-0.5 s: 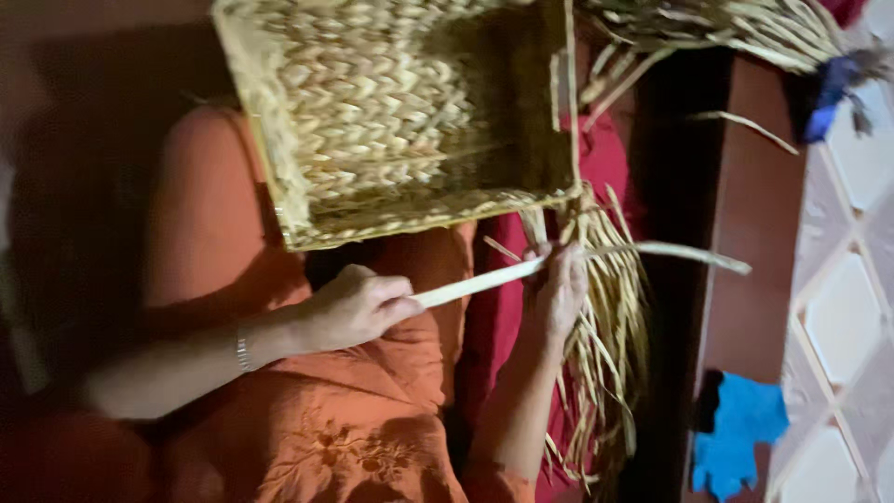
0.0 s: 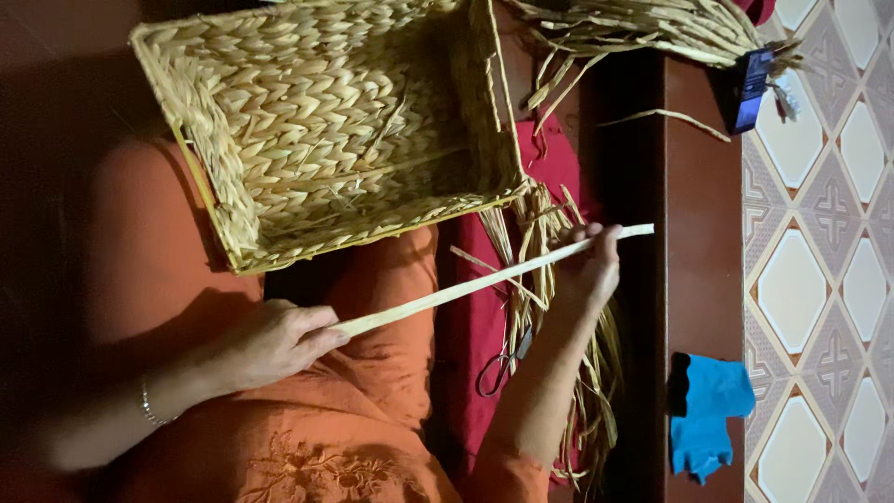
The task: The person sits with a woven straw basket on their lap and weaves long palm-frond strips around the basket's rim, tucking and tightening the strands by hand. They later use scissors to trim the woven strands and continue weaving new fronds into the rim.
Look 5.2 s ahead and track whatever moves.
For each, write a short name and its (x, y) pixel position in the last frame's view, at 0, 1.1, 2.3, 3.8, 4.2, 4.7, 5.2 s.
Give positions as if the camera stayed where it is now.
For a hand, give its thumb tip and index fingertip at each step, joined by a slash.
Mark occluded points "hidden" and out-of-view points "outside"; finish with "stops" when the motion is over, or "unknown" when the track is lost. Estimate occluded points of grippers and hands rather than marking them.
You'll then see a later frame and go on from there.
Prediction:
woven straw basket: (335, 126) (335, 126) (334, 106) (330, 117) stops
long pale palm-frond strip: (482, 282) hidden hidden (548, 244) (540, 245) (543, 249) (551, 256)
left hand: (343, 335)/(326, 341) (404, 260)/(399, 261) (500, 179)/(491, 173) (496, 189)/(489, 186) (492, 186)/(493, 184) (498, 188)/(494, 188) (499, 188)/(486, 189)

